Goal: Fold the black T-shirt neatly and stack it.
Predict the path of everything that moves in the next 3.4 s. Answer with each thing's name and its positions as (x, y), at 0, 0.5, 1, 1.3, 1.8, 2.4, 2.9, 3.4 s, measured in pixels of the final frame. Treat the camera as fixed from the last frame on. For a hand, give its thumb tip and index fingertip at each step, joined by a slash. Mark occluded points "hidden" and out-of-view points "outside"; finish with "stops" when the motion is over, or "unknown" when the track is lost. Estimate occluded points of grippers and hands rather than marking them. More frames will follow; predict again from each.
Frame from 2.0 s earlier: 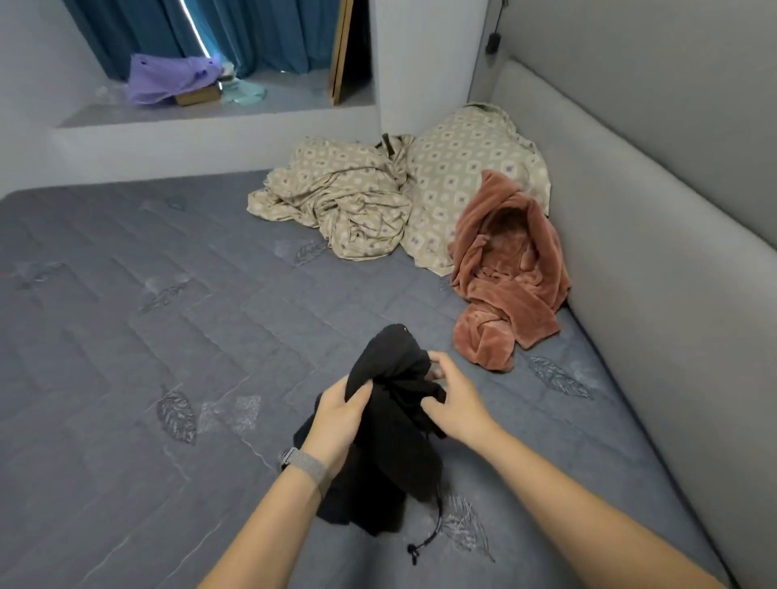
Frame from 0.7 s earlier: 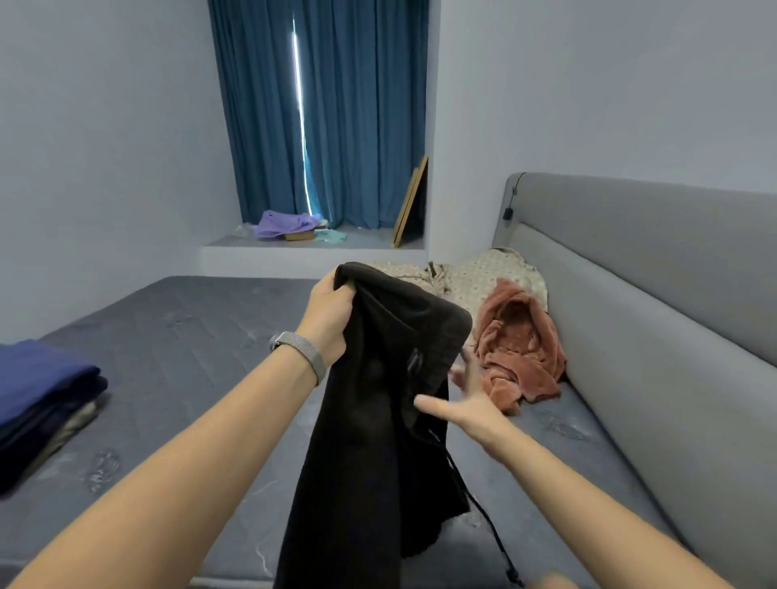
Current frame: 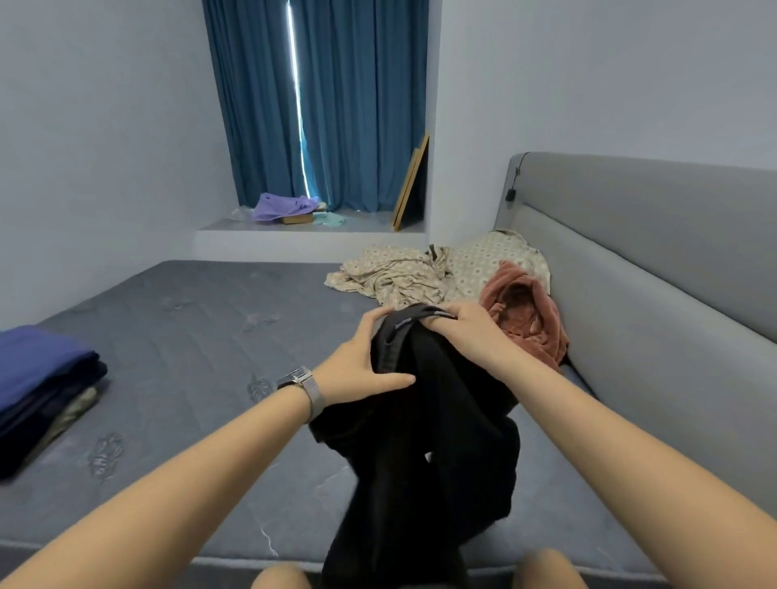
black shorts with yellow print: (419, 443) (428, 442) (398, 462) (402, 457) (407, 414) (424, 257) (404, 410) (400, 421)
left hand: (411, 379)/(396, 308) (361, 337)/(376, 332) (324, 324)/(345, 323) (296, 342)/(302, 338) (296, 342)/(290, 342) (310, 211)/(317, 199) (285, 480)/(314, 459) (320, 499)/(305, 501)
right hand: (420, 317)/(422, 333) (464, 376)/(460, 356) (476, 475)/(516, 459) (507, 410)/(548, 400) (521, 302)/(541, 307) (529, 199)/(536, 199) (489, 487)/(485, 469) (459, 484)/(475, 483)

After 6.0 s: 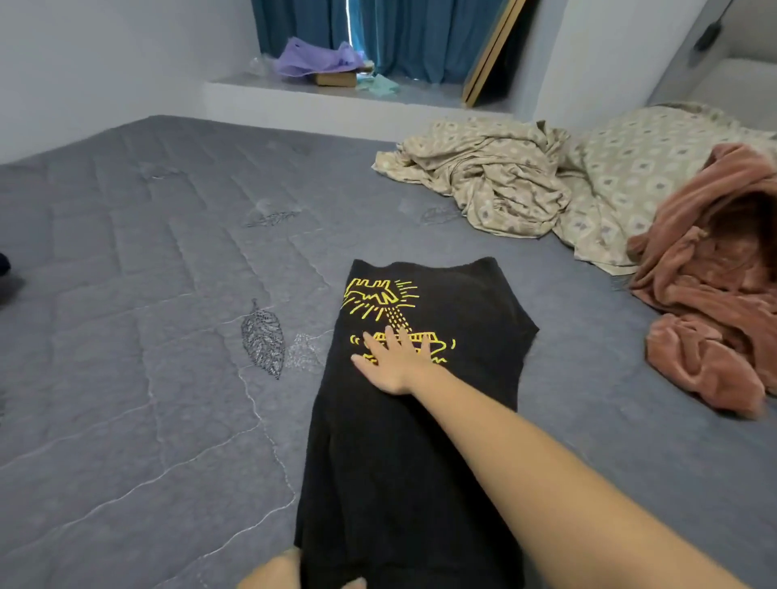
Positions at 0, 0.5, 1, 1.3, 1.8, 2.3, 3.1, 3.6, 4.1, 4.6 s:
black shorts with yellow print: hidden (422, 453) (467, 536) outside hidden hidden (477, 531) (477, 545) (487, 538) (326, 482)

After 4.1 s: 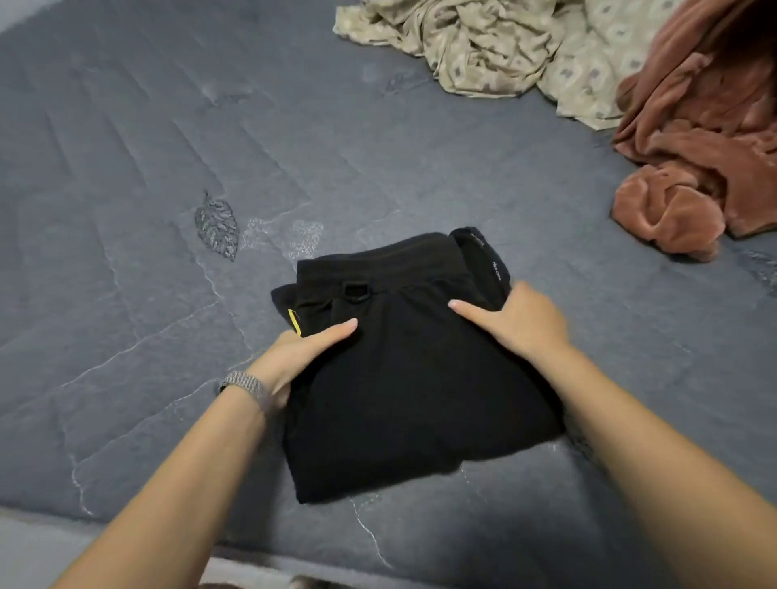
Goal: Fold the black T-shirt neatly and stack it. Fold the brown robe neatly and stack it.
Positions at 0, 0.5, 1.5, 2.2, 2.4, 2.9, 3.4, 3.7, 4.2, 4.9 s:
black shorts with yellow print: (415, 370) (276, 344) outside outside outside stops
rust-brown fleece pants: (704, 134) (704, 134) (704, 134) (704, 134) (704, 134) (704, 134) (704, 134) (704, 134) (719, 137) (565, 124)
left hand: (362, 329)/(355, 338) (168, 312)/(167, 311) outside outside outside outside (307, 93)/(316, 61) (543, 96)/(548, 72) (570, 135)/(571, 117) (525, 102)/(496, 170)
right hand: (451, 299)/(498, 310) (314, 245)/(314, 248) outside outside outside outside (502, 112)/(510, 103) (731, 148)/(743, 140) (640, 212)/(720, 171) (452, 176)/(437, 191)

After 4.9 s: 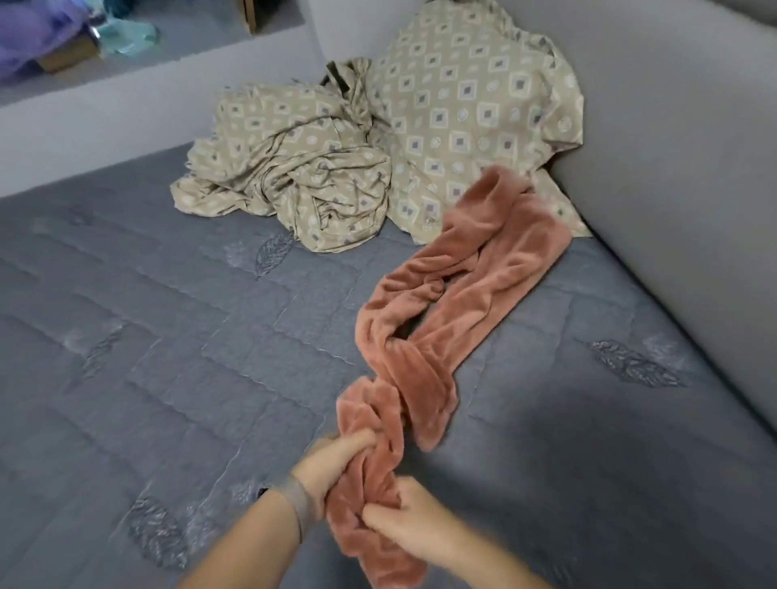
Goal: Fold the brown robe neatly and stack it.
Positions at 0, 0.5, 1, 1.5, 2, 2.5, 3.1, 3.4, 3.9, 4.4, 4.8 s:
rust-brown fleece pants: (425, 340) (296, 521) (261, 542) (297, 492) outside outside outside outside (433, 578) outside outside
left hand: (389, 438)/(389, 437) outside outside (277, 572)/(238, 535) outside outside outside outside outside outside outside
right hand: (359, 515)/(351, 519) (360, 585)/(349, 572) (381, 520)/(354, 457) (431, 455)/(404, 427) outside/(505, 584) outside (514, 567)/(547, 575) (528, 534)/(540, 516) (643, 450)/(650, 446) outside/(665, 562) (738, 572)/(755, 568)

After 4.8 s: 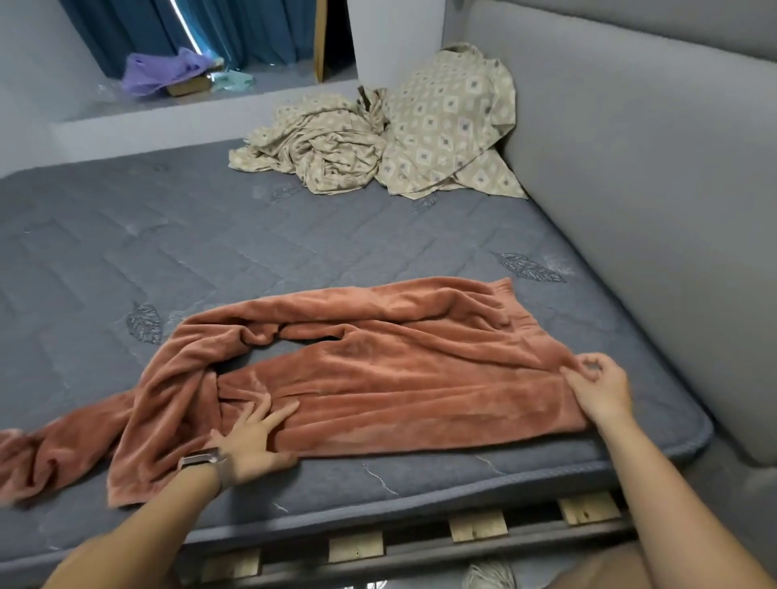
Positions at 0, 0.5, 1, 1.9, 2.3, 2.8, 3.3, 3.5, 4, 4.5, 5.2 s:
rust-brown fleece pants: (340, 376) (374, 380) (363, 373) (359, 383) (346, 395) (339, 395) (345, 375) (357, 373) (347, 388) (358, 383) (337, 392)
left hand: (294, 457)/(304, 404) (154, 429)/(133, 425) (153, 346)/(136, 315) (189, 338)/(165, 357) (158, 332)/(142, 359) (123, 359)/(85, 369) (14, 472)/(18, 443) (14, 507)/outside outside (112, 460)/(104, 438) (82, 426)/(54, 410)
right hand: (560, 377)/(570, 369) (395, 395)/(402, 366) (358, 404)/(374, 393) (336, 385)/(356, 381) (328, 383)/(329, 344) (320, 394)/(312, 357) (306, 400)/(313, 383) (296, 507)/(303, 462) (306, 502)/(317, 483) (240, 436)/(262, 392) (287, 398)/(296, 361)

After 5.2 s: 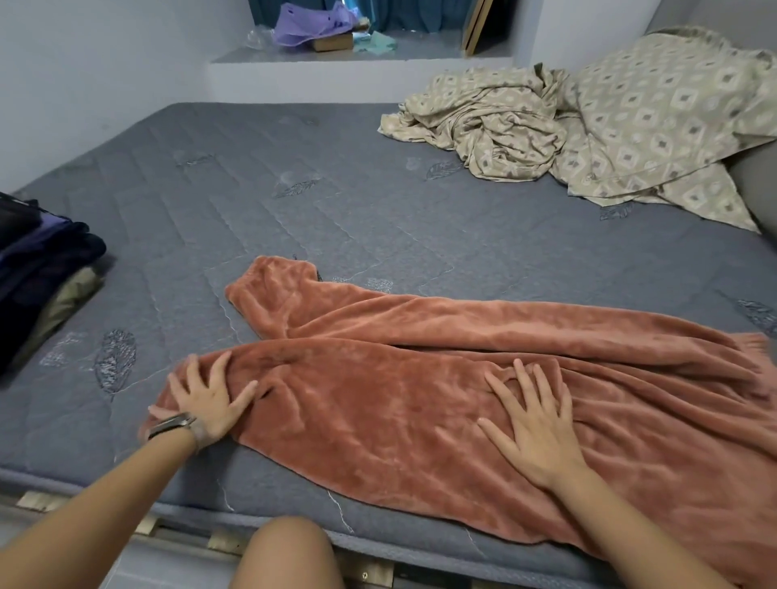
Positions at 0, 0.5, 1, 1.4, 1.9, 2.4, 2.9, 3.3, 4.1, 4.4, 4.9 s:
rust-brown fleece pants: (467, 401) (462, 398) (456, 401) (446, 408) (452, 407) (452, 407) (485, 415) (477, 413) (463, 401) (453, 426) (429, 410)
left hand: (256, 380)/(229, 354) (156, 373)/(134, 385) (285, 338)/(265, 313) (278, 318)/(256, 305) (310, 352)/(299, 320) (489, 430)/(472, 390) (537, 389)/(547, 369) (566, 314)/(547, 315) (476, 331)/(471, 326) (485, 450)/(472, 458) (374, 458)/(378, 446)
right hand: (481, 416)/(488, 373) (453, 476)/(458, 401) (479, 396)/(479, 393) (476, 385)/(476, 377) (491, 395)/(494, 370) (550, 406)/(535, 371) (735, 394)/(763, 374) (700, 346)/(715, 309) outside outside (761, 508)/(718, 458)

